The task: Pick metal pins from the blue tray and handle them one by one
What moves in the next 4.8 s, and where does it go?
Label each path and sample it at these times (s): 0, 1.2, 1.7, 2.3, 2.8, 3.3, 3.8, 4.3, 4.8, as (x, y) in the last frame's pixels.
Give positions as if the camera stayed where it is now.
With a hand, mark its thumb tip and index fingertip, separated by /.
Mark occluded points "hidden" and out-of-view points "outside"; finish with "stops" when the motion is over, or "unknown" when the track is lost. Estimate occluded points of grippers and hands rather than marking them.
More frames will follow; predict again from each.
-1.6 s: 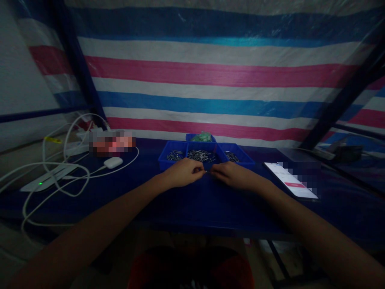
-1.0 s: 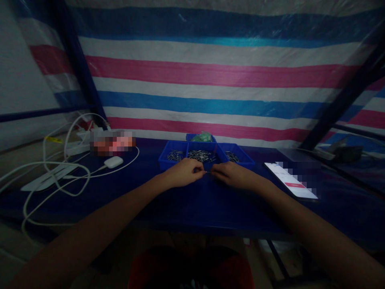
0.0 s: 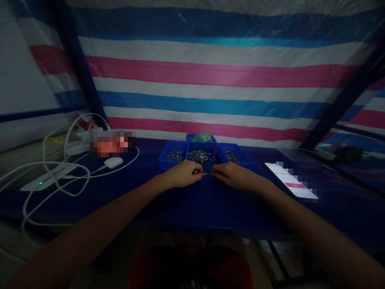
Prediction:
left hand: (203, 175)/(201, 179) (201, 178)/(200, 178) (207, 171)/(208, 170) (204, 177)/(203, 176) (204, 179)/(203, 177) (201, 176)/(201, 177) (199, 178)/(199, 178) (203, 172)/(199, 175) (203, 170)/(200, 174)

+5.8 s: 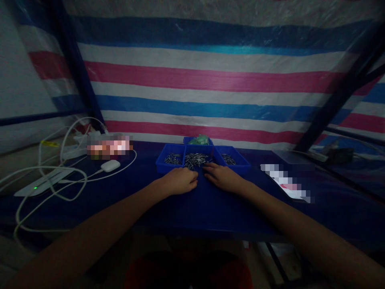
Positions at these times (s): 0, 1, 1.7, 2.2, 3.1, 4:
thin metal pin: hidden (204, 171) (203, 175) (202, 178) stops
left hand: (197, 182)/(192, 183) (197, 182)/(193, 183) (198, 182)/(198, 181) (196, 182)/(195, 182) (202, 180)/(201, 179) (201, 181)/(198, 181)
right hand: (206, 175)/(202, 169) (209, 177)/(205, 176) (210, 176)/(204, 178) (210, 180)/(204, 179) (210, 180)/(210, 183) (208, 182)/(207, 183)

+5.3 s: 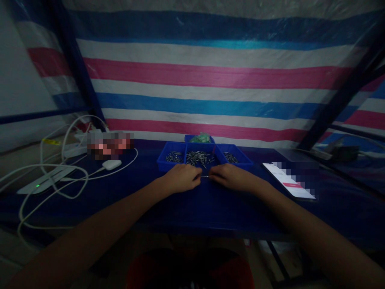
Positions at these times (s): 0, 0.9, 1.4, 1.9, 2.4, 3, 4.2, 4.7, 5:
left hand: (199, 178)/(198, 179) (200, 179)/(197, 179) (199, 180)/(197, 179) (198, 179)/(197, 178) (201, 177)/(199, 177) (201, 177)/(198, 177) (205, 174)/(208, 174) (204, 180)/(205, 177) (202, 180)/(201, 178)

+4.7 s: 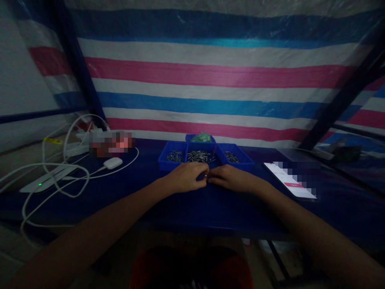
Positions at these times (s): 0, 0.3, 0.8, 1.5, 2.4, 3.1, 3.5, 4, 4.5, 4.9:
left hand: (205, 180)/(206, 177) (203, 179)/(202, 178) (201, 177)/(200, 177) (202, 175)/(200, 176) (207, 174)/(211, 173) (204, 176)/(200, 176) (199, 175)/(198, 177) stops
right hand: (210, 181)/(207, 183) (213, 178)/(213, 184) (214, 176)/(215, 179) (215, 180)/(216, 180) (211, 174)/(214, 182) (212, 176)/(215, 180) (214, 173)/(216, 177) (213, 175)/(216, 179) stops

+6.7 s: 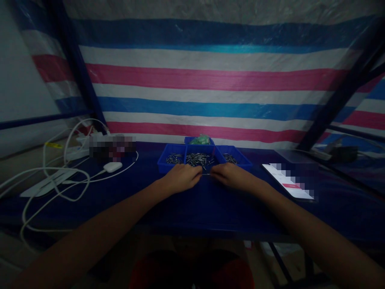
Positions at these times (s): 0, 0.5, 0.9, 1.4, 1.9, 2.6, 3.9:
left hand: (200, 175)/(198, 175) (206, 176)/(208, 175) (204, 177)/(204, 176) (203, 179)/(201, 176) (204, 179)/(202, 178) (200, 175)/(199, 177) (200, 182)/(197, 180)
right hand: (212, 176)/(213, 179) (210, 177)/(211, 181) (208, 179)/(208, 179) (211, 177)/(213, 180) (211, 178)/(212, 181) (212, 180)/(212, 182) (222, 160)/(219, 158)

